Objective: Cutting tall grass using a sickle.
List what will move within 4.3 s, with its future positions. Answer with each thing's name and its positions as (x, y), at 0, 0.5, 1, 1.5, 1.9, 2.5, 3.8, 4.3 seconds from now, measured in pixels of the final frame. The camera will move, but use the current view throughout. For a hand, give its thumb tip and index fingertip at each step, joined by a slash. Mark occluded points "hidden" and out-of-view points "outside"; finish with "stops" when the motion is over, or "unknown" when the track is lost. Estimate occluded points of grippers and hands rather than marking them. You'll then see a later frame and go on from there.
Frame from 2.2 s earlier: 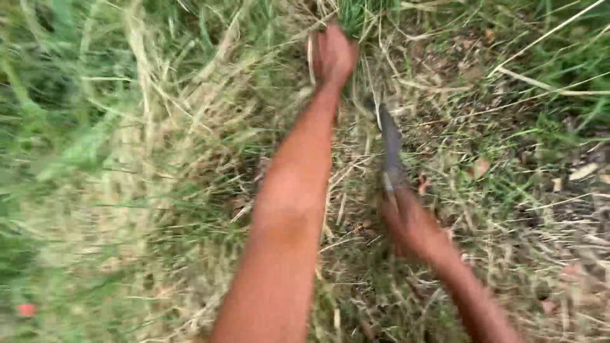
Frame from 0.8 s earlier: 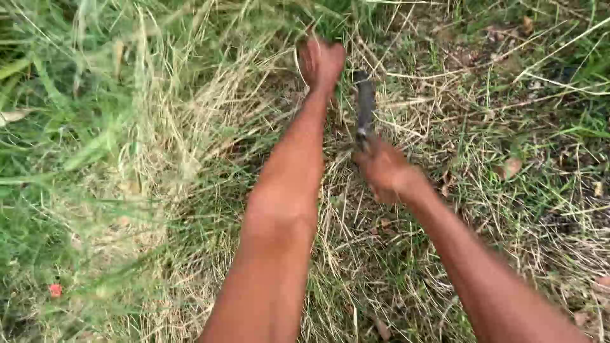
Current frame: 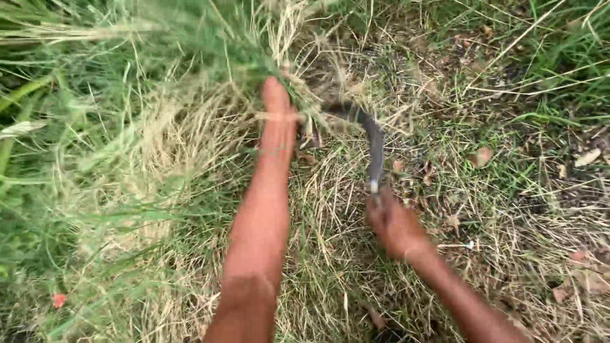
curved metal sickle: (376, 148) (474, 125) (461, 147) (517, 140) (571, 175) (572, 154) outside outside
bundle of green and dry grass: (238, 52) (308, 23) (338, 75) (428, 10) (469, 3) (548, 29) outside outside
left hand: (269, 74)/(275, 77) (317, 66)/(290, 36) (383, 134)/(358, 123) (398, 28)/(401, 40) (466, 27)/(450, 25) (571, 91)/(531, 16) (558, 20)/outside (601, 129)/(594, 58)
right hand: (376, 208)/(372, 208) (431, 203)/(431, 202) (451, 218)/(453, 209) (506, 243)/(496, 233) (509, 243)/(497, 241) (497, 200)/(494, 198) outside outside

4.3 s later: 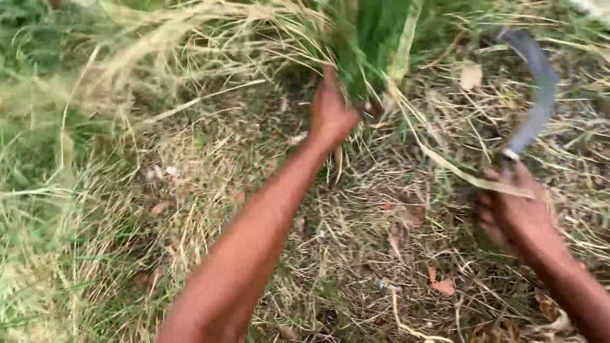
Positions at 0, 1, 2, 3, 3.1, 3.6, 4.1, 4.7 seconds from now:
curved metal sickle: (541, 105) (492, 186) (411, 100) (426, 79) (401, 85) (376, 117) (403, 168) (344, 111)
bundle of green and dry grass: (362, 48) (387, 3) (379, 19) (279, 67) (278, 59) (333, 42) (334, 33) (265, 64)
left hand: (363, 101)/(325, 57) (376, 29)/outside (396, 40)/outside (320, 92)/(277, 95) (312, 74)/(281, 80) (354, 47)/(308, 27) (322, 65)/(300, 21) (278, 82)/(263, 69)
right hand: (492, 175)/(491, 176) (470, 247)/(461, 247) (406, 148)/(402, 146) (415, 144)/(416, 146) (400, 143)/(399, 143) (376, 165)/(376, 154) (406, 220)/(403, 208) (351, 161)/(352, 148)

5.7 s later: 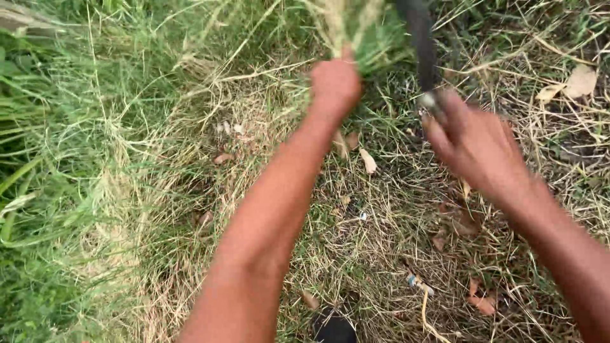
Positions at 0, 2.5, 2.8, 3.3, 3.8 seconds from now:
curved metal sickle: (424, 55) outside (538, 101) outside outside
bundle of green and dry grass: (353, 33) outside outside outside outside
left hand: (346, 66)/(339, 45) (552, 225)/(547, 189) (546, 228)/(560, 210) outside outside
right hand: (434, 120)/(437, 116) outside (605, 160)/outside outside outside

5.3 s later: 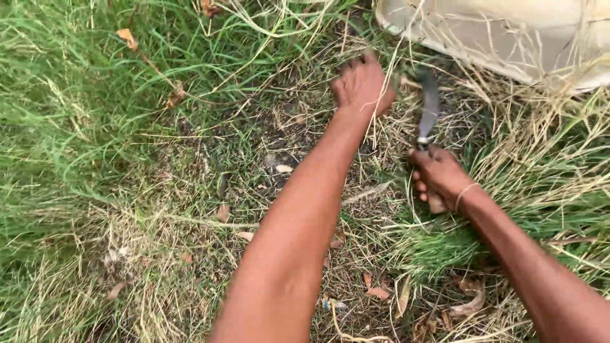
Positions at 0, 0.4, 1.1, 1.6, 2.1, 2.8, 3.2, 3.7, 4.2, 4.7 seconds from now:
curved metal sickle: (430, 107) (430, 118) (414, 109) (396, 106) (387, 110) (372, 117) (402, 94) (331, 93) (341, 81) (319, 104)
bunch of green grass: hidden hidden (335, 49) (341, 59) (357, 78) (294, 53) (263, 57) (265, 56) (276, 45) (316, 34)
left hand: (398, 82)/(367, 59) (402, 58)/(378, 69) (334, 74)/(334, 82) (339, 104)/(324, 72) (351, 112)/(347, 104) (299, 78)/(310, 93) (269, 82)/(271, 79) (271, 97)/(258, 76) (287, 93)/(272, 70) (330, 60)/(308, 49)
right hand: (412, 154)/(414, 164) (414, 165)/(417, 174) (417, 164)/(413, 163) (440, 137)/(450, 144) (490, 102)/(493, 106) (395, 177)/(392, 182) (378, 134)/(368, 148) (327, 120)/(324, 136) (344, 98)/(349, 120) (313, 133)/(313, 151)

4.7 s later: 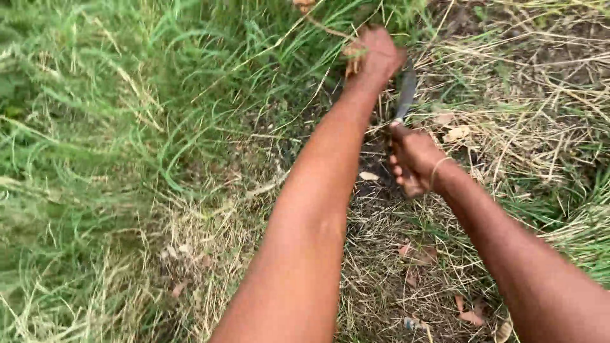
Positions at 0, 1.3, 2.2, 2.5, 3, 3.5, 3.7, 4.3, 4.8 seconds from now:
curved metal sickle: (406, 93) (366, 111) (377, 111) (331, 123) (345, 138) (342, 111) (299, 122) (360, 160) (288, 117)
bunch of green grass: (391, 19) (325, 37) (261, 72) (290, 54) (288, 50) (227, 86) (254, 65) (278, 66) (181, 108)
left hand: (404, 47)/(379, 36) (344, 80)/(332, 76) (280, 111)/(270, 114) (311, 76)/(271, 73) (291, 83)/(288, 88) (253, 110)/(247, 115) (277, 87)/(251, 92) (273, 103)/(270, 107) (212, 137)/(210, 136)
right hand: (394, 125)/(394, 144) (366, 147)/(367, 167) (363, 165)/(361, 185) (329, 160)/(330, 176) (348, 185)/(344, 197) (331, 147)/(326, 164) (300, 158)/(301, 174) (365, 207)/(362, 222) (285, 163)/(286, 181)

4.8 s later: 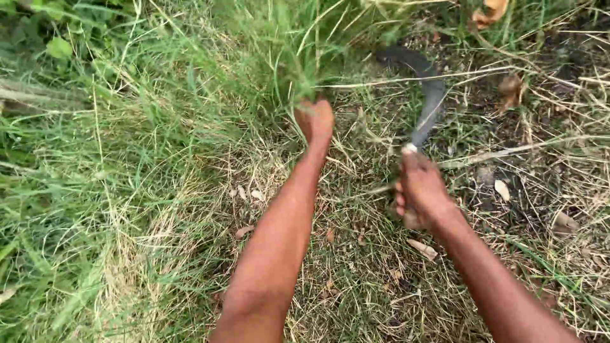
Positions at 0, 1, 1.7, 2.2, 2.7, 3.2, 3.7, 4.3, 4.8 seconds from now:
curved metal sickle: (432, 103) (433, 176) (376, 120) (357, 145) (399, 135) (350, 126) (316, 119) (325, 122) (324, 129)
bunch of green grass: (300, 57) (338, 52) (262, 70) (324, 55) (266, 70) (229, 98) (263, 73) (301, 65) (303, 65)
left hand: (319, 97)/(316, 96) (333, 92)/(327, 98) (304, 103)/(312, 117) (322, 100)/(316, 105) (298, 127)/(298, 133) (274, 131)/(276, 136) (286, 90)/(287, 98) (299, 92)/(297, 93) (305, 98)/(300, 100)
right hand: (407, 152)/(397, 171) (424, 227)/(418, 243) (368, 170)/(369, 167) (360, 192)/(363, 189) (394, 200)/(393, 208) (343, 178)/(352, 169) (313, 161)/(316, 159) (326, 164)/(334, 165) (328, 169)/(338, 172)

